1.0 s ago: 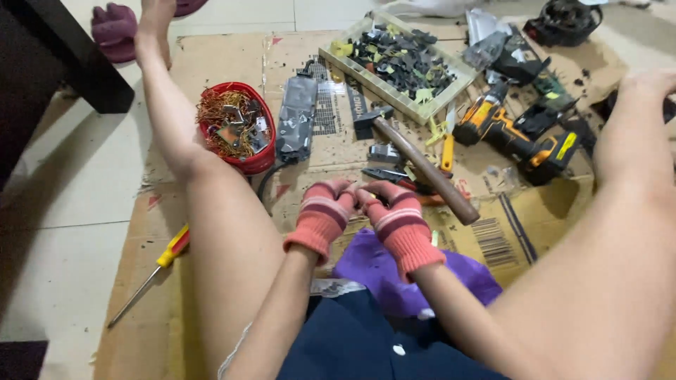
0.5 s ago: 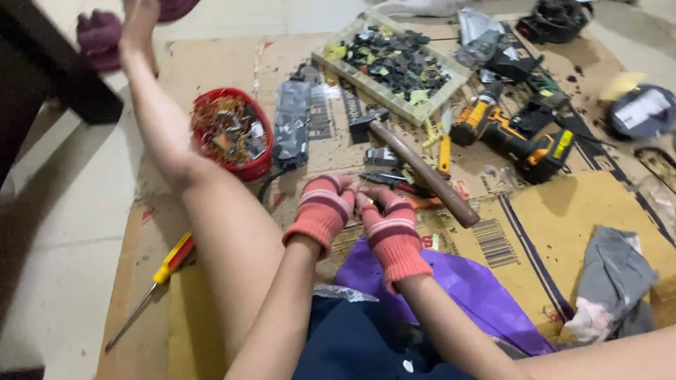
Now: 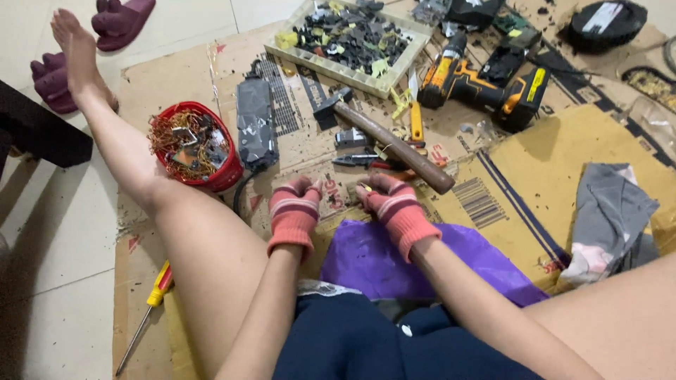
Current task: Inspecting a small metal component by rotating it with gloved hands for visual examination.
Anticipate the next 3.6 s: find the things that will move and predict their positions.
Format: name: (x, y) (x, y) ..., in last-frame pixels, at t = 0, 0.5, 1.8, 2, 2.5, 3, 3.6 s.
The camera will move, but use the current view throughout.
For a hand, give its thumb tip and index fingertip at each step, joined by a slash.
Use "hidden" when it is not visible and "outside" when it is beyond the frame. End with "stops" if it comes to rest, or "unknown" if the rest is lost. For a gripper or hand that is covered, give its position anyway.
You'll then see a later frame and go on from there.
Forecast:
small metal component with yellow tape: (367, 189) (368, 191) (358, 191) (353, 190) (358, 193) (358, 190) (364, 196)
left hand: (321, 183)/(318, 183) (362, 195)/(357, 192) (363, 196)/(360, 182) (358, 195)/(352, 184) (367, 199)/(363, 184) (360, 194)/(358, 188) (370, 202)/(363, 192)
right hand: (361, 191)/(359, 175) (359, 196)/(367, 191) (355, 183)/(359, 179) (359, 182)/(364, 179) (359, 182)/(364, 177) (364, 180)/(369, 177) (366, 185)/(376, 182)

